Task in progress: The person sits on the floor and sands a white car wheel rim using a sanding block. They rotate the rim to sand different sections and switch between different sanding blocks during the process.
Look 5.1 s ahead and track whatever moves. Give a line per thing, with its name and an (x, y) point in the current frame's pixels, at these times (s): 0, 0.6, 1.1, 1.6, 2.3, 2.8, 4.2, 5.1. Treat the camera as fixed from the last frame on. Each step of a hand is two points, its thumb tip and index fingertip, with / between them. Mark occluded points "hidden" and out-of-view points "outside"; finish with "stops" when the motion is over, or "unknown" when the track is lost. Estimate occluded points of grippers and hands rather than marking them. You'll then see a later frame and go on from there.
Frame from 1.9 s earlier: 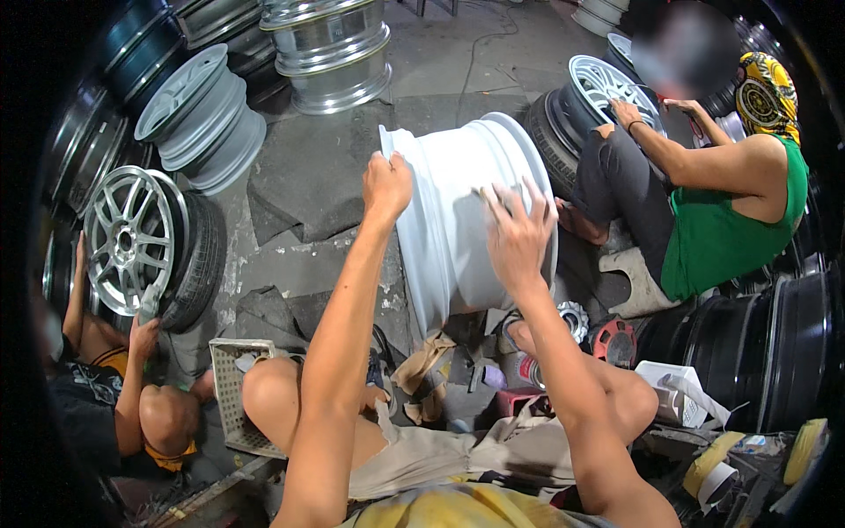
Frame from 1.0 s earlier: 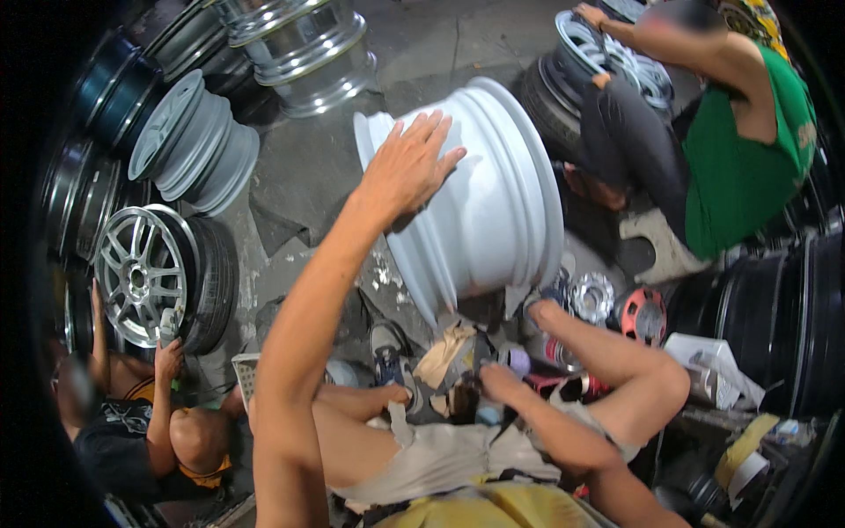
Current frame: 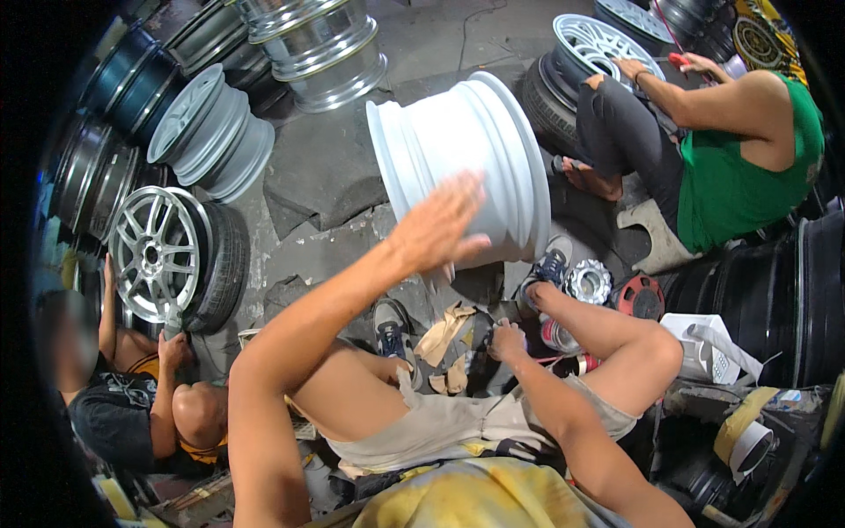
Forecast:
white car wheel rim: (459, 174) (459, 174) (459, 174) (459, 174) (448, 188) (443, 184) (448, 177) (442, 190)
small grey sanding block: hidden (507, 313) (504, 279) (476, 280) (391, 165) (426, 173) (433, 178) (451, 139)
left hand: (485, 241)/(475, 199) (469, 288)/(465, 273) (482, 277)/(473, 277) (466, 275)/(472, 263) (393, 177)/(395, 167) (446, 183)/(440, 160) (455, 187)/(446, 163) (475, 154)/(466, 136)
right hand: (487, 339)/(496, 336) (498, 308)/(507, 309) (522, 284)/(526, 270) (490, 283)/(488, 274) (515, 211)/(522, 217) (500, 110)/(508, 120) (499, 110)/(500, 118) (506, 124)/(504, 130)

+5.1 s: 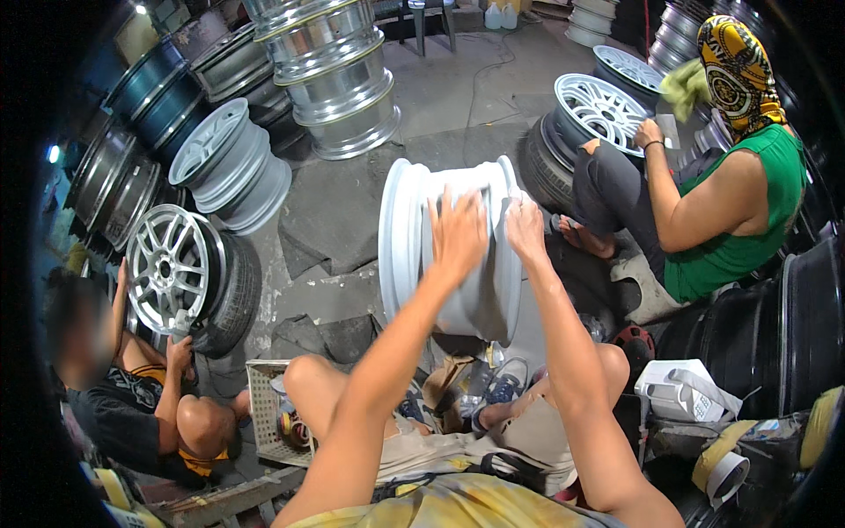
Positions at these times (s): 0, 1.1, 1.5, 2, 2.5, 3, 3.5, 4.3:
small grey sanding block: (462, 205) (463, 246) (471, 247) (451, 239) (447, 202) (461, 218) (457, 233) (513, 195)
left hand: (482, 220)/(475, 202) (478, 259)/(474, 236) (478, 253)/(474, 229) (467, 253)/(462, 231) (466, 221)/(461, 200) (477, 235)/(471, 213) (472, 249)/(470, 226) (476, 209)/(476, 194)

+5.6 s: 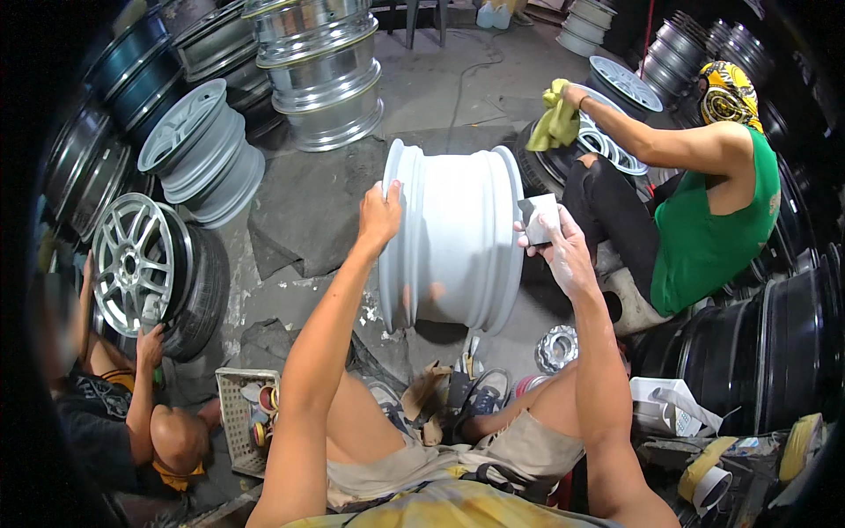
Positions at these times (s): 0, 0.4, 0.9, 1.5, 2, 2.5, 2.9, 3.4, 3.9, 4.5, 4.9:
white car wheel rim: (452, 238) (450, 272) (451, 276) (450, 270) (450, 270) (448, 268) (449, 272) (441, 270) (445, 266) stops
small grey sanding block: (540, 219) (550, 231) (540, 243) (534, 235) (537, 234) (485, 271) (481, 257) (485, 263) (482, 238) (481, 247) (483, 236)
left hand: (393, 184)/(387, 192) (383, 244)/(380, 251) (387, 245)/(384, 251) (471, 291)/(478, 258) (445, 268)/(449, 236) (390, 207)/(381, 212) (391, 205)/(385, 214) (394, 207)/(388, 217) (403, 198)/(401, 202) (406, 196)/(398, 200) (397, 197)/(392, 199)
right hand: (545, 215)/(530, 211) (547, 225)/(540, 228) (541, 238)/(530, 240) (536, 232)/(525, 236) (541, 232)/(537, 226) (480, 280)/(477, 255) (474, 264)/(475, 242) (477, 278)/(476, 251) (480, 260)/(477, 236) (475, 256)/(470, 228) (475, 259)/(476, 231)

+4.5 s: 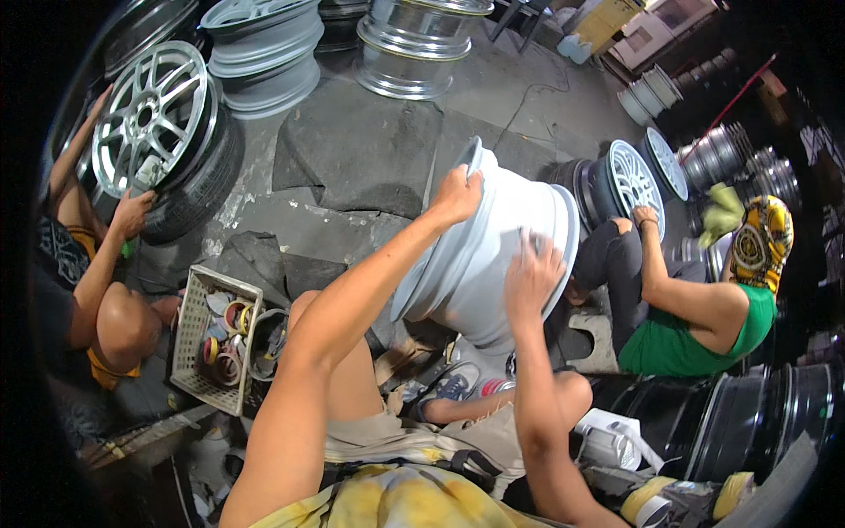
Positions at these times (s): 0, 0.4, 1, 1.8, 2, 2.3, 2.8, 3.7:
white car wheel rim: (488, 247) (493, 245) (495, 246) (493, 248) (497, 251) (501, 252) (504, 236) (504, 236)
small grey sanding block: (531, 243) (535, 235) (539, 231) (513, 266) (529, 249) (549, 225) (430, 363) hidden
left hand: (482, 170)/(464, 170) (474, 166)/(459, 165) (475, 166)/(464, 173) (470, 169)/(458, 177) (471, 168)/(459, 179) (476, 166)/(465, 179) (474, 171)/(450, 182) (466, 170)/(451, 200)
right hand: (522, 249)/(529, 223) (519, 251)/(531, 228) (524, 244)/(532, 223) (504, 269)/(515, 247) (514, 260)/(524, 240) (533, 237)/(540, 227) (431, 361)/(435, 355) (391, 389)/(396, 382)

